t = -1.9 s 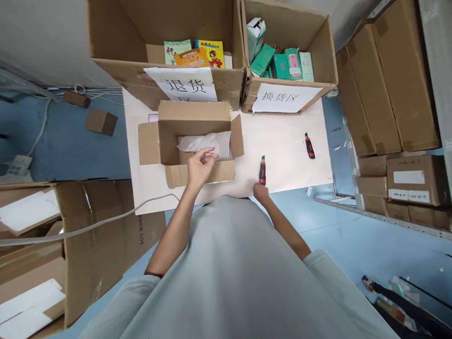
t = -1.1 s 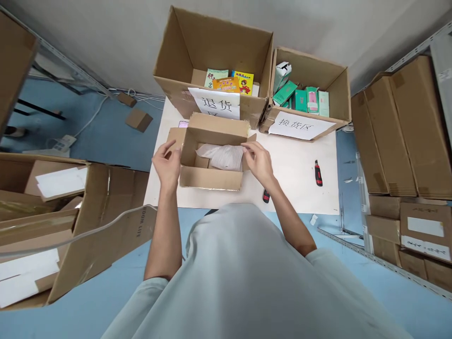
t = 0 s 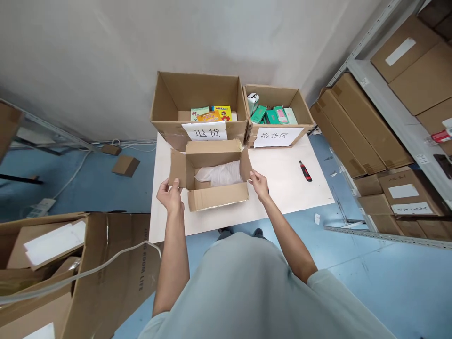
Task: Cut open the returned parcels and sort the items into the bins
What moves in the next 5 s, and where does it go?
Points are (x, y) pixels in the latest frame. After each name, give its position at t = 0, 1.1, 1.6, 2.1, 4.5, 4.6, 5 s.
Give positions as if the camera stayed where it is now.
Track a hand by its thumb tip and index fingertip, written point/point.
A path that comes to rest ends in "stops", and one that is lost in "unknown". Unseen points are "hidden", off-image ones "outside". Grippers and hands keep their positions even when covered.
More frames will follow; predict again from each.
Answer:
open cardboard box with white wrapping: (213, 175) (330, 241) (301, 247) stops
large parcel with clear tape: (35, 322) (35, 322) (35, 322) (35, 322) outside outside (162, 211)
left hand: (179, 177)/(173, 177) (355, 234)/(351, 226) (312, 218)/(304, 212) (186, 240)/(186, 246) outside outside (146, 251)/(152, 253)

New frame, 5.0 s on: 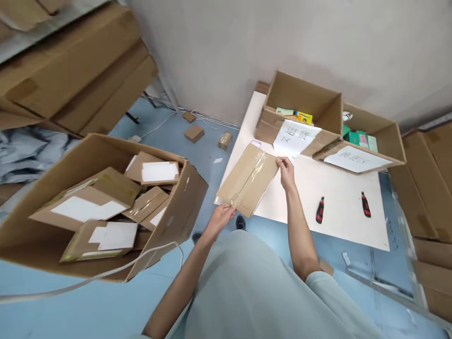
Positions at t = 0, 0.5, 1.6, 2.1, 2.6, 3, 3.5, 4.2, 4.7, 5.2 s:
large parcel with clear tape: (247, 180) (279, 189) (320, 194) stops
parcel with yellow tape and white labels: (88, 200) (88, 200) (88, 200) (78, 191) (62, 178) (203, 171) (271, 187) (279, 184) stops
left hand: (239, 205)/(235, 209) (277, 220)/(274, 217) (59, 230)/(48, 232) unknown
right hand: (277, 157)/(275, 159) (296, 172)/(298, 165) (101, 214)/(119, 201) unknown

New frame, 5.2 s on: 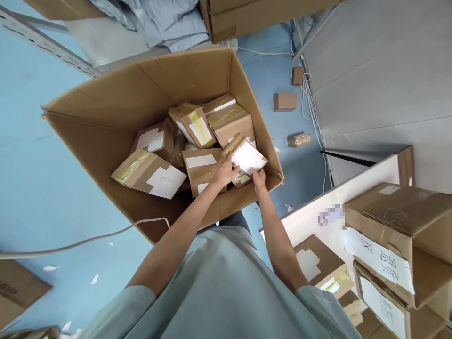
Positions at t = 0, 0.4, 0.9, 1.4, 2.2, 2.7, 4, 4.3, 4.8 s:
large parcel with clear tape: (351, 307) (351, 307) (351, 307) (351, 307) (351, 307) (351, 307) (370, 333) (373, 333) outside
parcel with yellow tape and white labels: (321, 268) (321, 268) (321, 268) (321, 268) (321, 268) (321, 268) (347, 285) (353, 289) (363, 303)
small parcel with large white label: (245, 156) (229, 156) (165, 120) stops
small oblong parcel with clear tape: (203, 169) (203, 169) (200, 169) (197, 168) (292, 243) (301, 262) (332, 261) (339, 264) (323, 272)
left hand: (242, 163)/(236, 151) (215, 154)/(204, 143) (173, 166)/(169, 163) unknown

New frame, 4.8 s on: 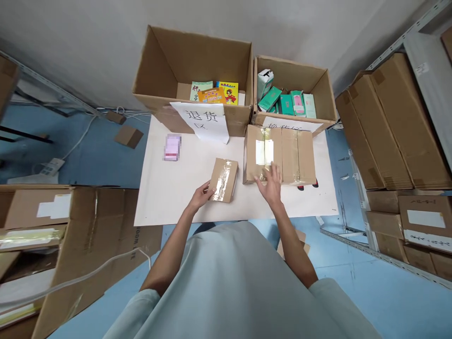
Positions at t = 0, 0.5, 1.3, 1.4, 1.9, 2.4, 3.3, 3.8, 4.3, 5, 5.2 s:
small oblong parcel with clear tape: (224, 180) (199, 203) (190, 207) (190, 204) (197, 202) (187, 200) (197, 199) (191, 196) (166, 193) (187, 205) (190, 210)
left hand: (219, 188)/(216, 180) (184, 204)/(184, 202) (170, 220)/(175, 204) (167, 213)/(172, 202) (176, 221)/(178, 211) (164, 213)/(168, 201) (181, 230)/(184, 205) (178, 218)/(175, 195) (143, 197)/(149, 193) (167, 215)/(171, 210) (165, 227)/(169, 218)
right hand: (254, 177)/(260, 169) (212, 204)/(220, 191) (198, 216)/(213, 203) (201, 214)/(214, 203) (219, 209)/(222, 207) (211, 209)/(217, 201) (227, 200)/(230, 196) (215, 200)/(221, 198) (154, 201)/(170, 194) (203, 210)/(211, 209) (201, 227)/(207, 223)

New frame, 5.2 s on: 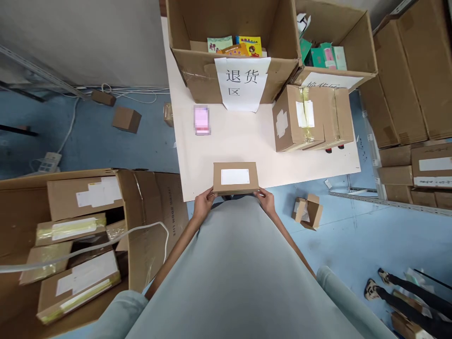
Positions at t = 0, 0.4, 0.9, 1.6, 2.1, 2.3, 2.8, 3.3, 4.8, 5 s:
large parcel with clear tape: (336, 118) (336, 118) (336, 118) (338, 117) (351, 111) stops
parcel with yellow tape and white labels: (298, 118) (298, 118) (298, 118) (299, 117) (305, 116) (306, 115) stops
small oblong parcel with clear tape: (236, 177) (247, 173) (245, 170) (254, 166) (254, 166) (254, 166) (254, 166) (244, 172) (254, 163) (254, 163)
red and black utility knife: (341, 147) (341, 147) (341, 147) (341, 147) (337, 137) (335, 139) (332, 155) (296, 170) (254, 166) (253, 165)
left hand: (217, 194)/(216, 187) (228, 178)/(227, 177) (231, 166)/(220, 154) (303, 134)/(288, 132) (312, 131)/(292, 129) (311, 133)/(294, 132) (274, 135)/(262, 133) (226, 170)/(217, 164) (240, 171)/(241, 161) (240, 171)/(241, 160)
right hand: (253, 189)/(253, 188) (269, 170)/(266, 172) (277, 162)/(275, 161) (343, 136)/(341, 134) (335, 146)/(332, 143) (330, 149)/(329, 146) (329, 161)/(331, 160) (294, 167)/(292, 174) (255, 168)/(253, 163) (254, 167)/(253, 162)

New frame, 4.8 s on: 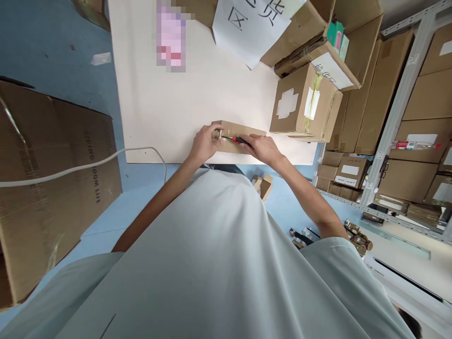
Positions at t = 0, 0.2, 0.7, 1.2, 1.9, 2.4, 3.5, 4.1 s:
small oblong parcel with clear tape: (239, 137) (239, 137) (239, 135) (242, 139) (238, 138) (234, 139) (235, 134) (259, 133)
red and black utility knife: (240, 141) (240, 140) (235, 136) (249, 141) (269, 145) (263, 145) (265, 138) (278, 137)
left hand: (220, 142)/(223, 130) (221, 141)/(223, 129) (220, 139)/(222, 127) (223, 140)/(222, 129) (223, 137)/(217, 129) (223, 136)/(217, 127) (207, 134)/(205, 125) (236, 125)/(232, 116)
right hand: (242, 144)/(239, 137) (242, 143)/(239, 136) (241, 138)/(238, 135) (262, 142)/(251, 139) (272, 146)/(268, 145) (267, 145)/(260, 145) (268, 135)/(257, 135) (280, 141)/(271, 136)

